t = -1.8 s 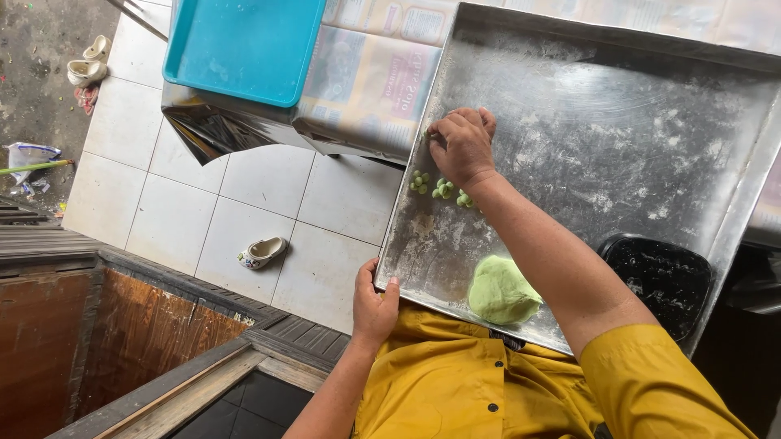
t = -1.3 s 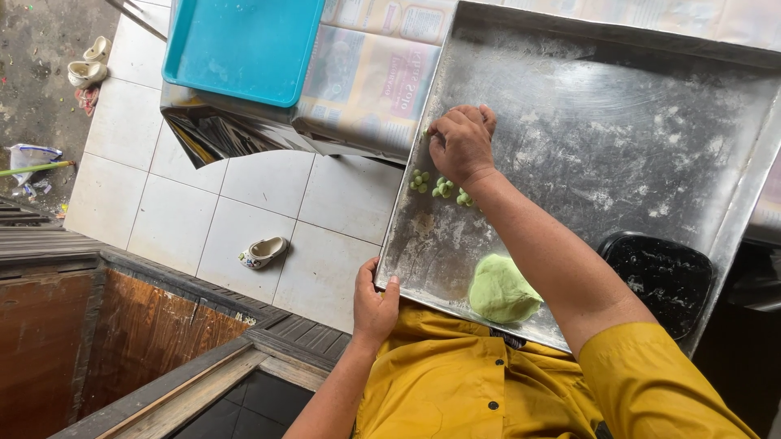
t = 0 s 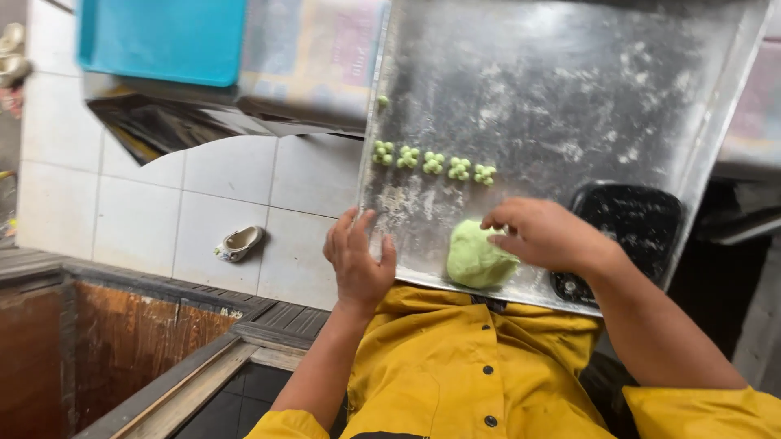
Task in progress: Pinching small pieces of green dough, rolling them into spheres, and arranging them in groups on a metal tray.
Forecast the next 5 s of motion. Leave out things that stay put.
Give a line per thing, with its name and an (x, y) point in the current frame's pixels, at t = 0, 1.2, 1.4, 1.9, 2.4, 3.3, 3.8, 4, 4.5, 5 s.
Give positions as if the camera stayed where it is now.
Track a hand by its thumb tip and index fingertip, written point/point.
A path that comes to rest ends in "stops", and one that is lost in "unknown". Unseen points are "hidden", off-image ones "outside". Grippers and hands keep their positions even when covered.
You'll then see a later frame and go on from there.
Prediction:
small green dough piece: hidden hidden (519, 264) (524, 268) (538, 255) (533, 282) (516, 278) (513, 286) (509, 288) (505, 289)
left hand: (387, 237)/(371, 212) (509, 269)/(512, 261) (511, 270)/(514, 261) (516, 269)/(514, 264) (514, 280)/(525, 255) (386, 115)/(382, 105) (482, 139)/(480, 134) (523, 143)/(526, 130) (518, 135)/(526, 128) (522, 136)/(533, 132)
right hand: (489, 241)/(493, 232) (514, 269)/(516, 262) (529, 271)/(524, 261) (526, 267)/(524, 265) (544, 259)/(543, 251) (535, 286)/(531, 274) (517, 278)/(513, 270) (514, 286)/(510, 278) (510, 289)/(506, 281) (505, 289)/(502, 282)

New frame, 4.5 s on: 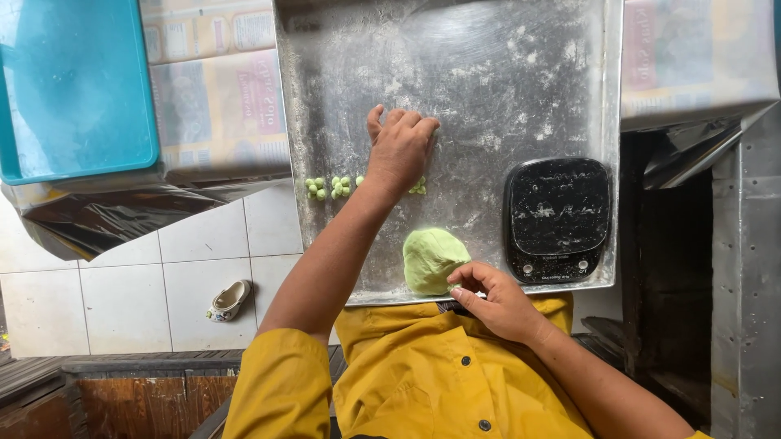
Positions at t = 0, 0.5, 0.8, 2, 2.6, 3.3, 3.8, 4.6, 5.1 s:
small green dough ball: (295, 144) (295, 144) (295, 144) (295, 144) (295, 144) (295, 144) (295, 144) (429, 166) (438, 169)
small green dough piece: (454, 288) (451, 289) (451, 289) (447, 292) (446, 293) (446, 293) (459, 267) (427, 259) (430, 267)
left hand: (429, 136)/(434, 128) (433, 136)/(441, 130) (433, 150)/(439, 147) (437, 172)/(445, 162) (435, 172)/(442, 165) (435, 174)/(436, 164) (448, 247)/(453, 236) (416, 253)/(427, 250) (419, 261)/(429, 257)
right hand: (454, 288)/(450, 281) (451, 289)/(448, 282) (452, 291)/(447, 284) (445, 294)/(443, 286) (444, 295)/(441, 287) (445, 294)/(441, 286) (454, 276)/(464, 246) (436, 179)/(434, 166) (443, 178)/(444, 164)

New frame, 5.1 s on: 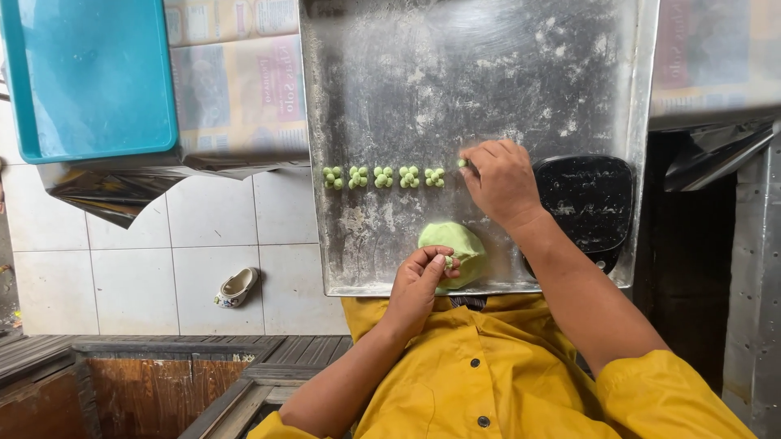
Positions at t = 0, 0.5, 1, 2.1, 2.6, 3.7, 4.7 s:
small green dough ball: (461, 162) (455, 183) (452, 183) (451, 182) (458, 184) stops
small green dough piece: (449, 261) (446, 260) (445, 262) (446, 264) (451, 254) (464, 244) hidden
left hand: (438, 255)/(448, 251) (434, 255)/(448, 251) (433, 256)/(447, 252) (435, 256)/(448, 253) (439, 252)/(455, 241) (462, 246)/(460, 235) (514, 281)/(532, 245)
right hand: (464, 171)/(466, 157) (458, 191)/(459, 180) (457, 189)/(458, 178) (457, 193)/(457, 182) (456, 220)/(441, 204) (470, 250)/(468, 249) (560, 255)/(523, 172)

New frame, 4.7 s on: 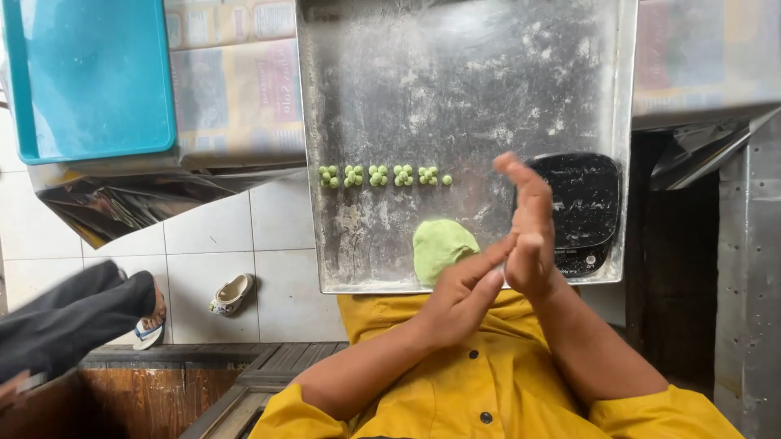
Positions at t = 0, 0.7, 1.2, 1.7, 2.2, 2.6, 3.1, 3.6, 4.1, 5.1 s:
left hand: (501, 271)/(518, 236) (428, 225)/(503, 206) (436, 241)/(487, 197) (403, 240)/(462, 194) (424, 205)/(496, 195) (418, 193)/(501, 183) (414, 199)/(486, 182) (436, 203)/(490, 176) (410, 189)/(489, 178) (416, 195)/(494, 184)
right hand: (542, 242)/(507, 166) (441, 339)/(459, 223) (433, 339)/(438, 247) (404, 303)/(457, 217) (431, 280)/(463, 195) (480, 262)/(483, 157) (421, 245)/(438, 193) (410, 290)/(420, 214) (492, 229)/(493, 159) (425, 291)/(442, 201)

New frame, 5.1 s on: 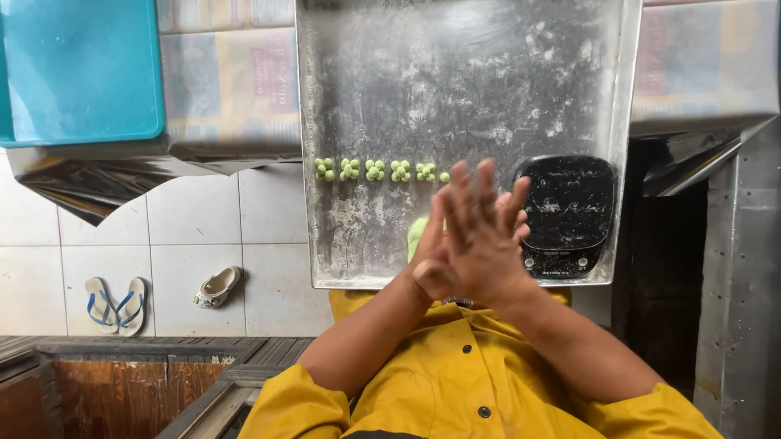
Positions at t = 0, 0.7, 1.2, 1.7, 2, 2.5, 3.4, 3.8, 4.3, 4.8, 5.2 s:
small green dough piece: hidden hidden (448, 254) (462, 166) (447, 164) stops
left hand: (413, 190)/(492, 182) (417, 187)/(503, 188) (406, 194)/(485, 190) (409, 216)/(444, 210) (416, 246)/(431, 233) (425, 250)/(439, 240) (430, 255)/(443, 246) (431, 255)/(443, 246) (436, 260)/(436, 236) (461, 268)/(463, 227) (466, 257)/(460, 233)
right hand: (421, 288)/(441, 197) (410, 288)/(428, 199) (451, 264)/(448, 248) (463, 177)/(462, 169) (448, 169)/(454, 157) (444, 172)/(454, 156) (452, 169)/(450, 157) (451, 169)/(448, 157) (457, 236)/(450, 225) (460, 251)/(460, 244) (475, 252)/(470, 235)

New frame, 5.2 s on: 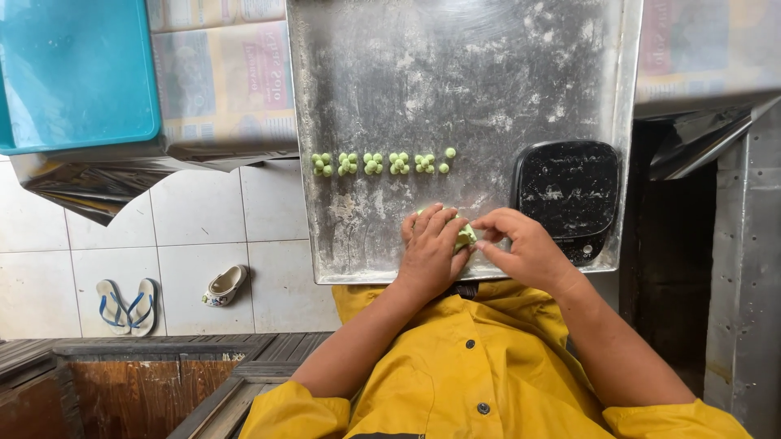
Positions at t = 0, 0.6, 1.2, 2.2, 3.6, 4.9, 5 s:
small green dough piece: hidden hidden (476, 245) (508, 219) hidden hidden hidden
left hand: (471, 250)/(464, 226) (467, 244)/(461, 228) (467, 249)/(466, 229) (483, 242)/(482, 210) (396, 223)/(466, 206) (394, 195)/(464, 172) (392, 194)/(461, 171)
right hand: (480, 244)/(474, 227) (470, 242)/(463, 231) (478, 255)/(470, 235) (513, 221)/(530, 202) (387, 338)/(385, 249) (378, 324)/(373, 228) (396, 290)/(407, 197)

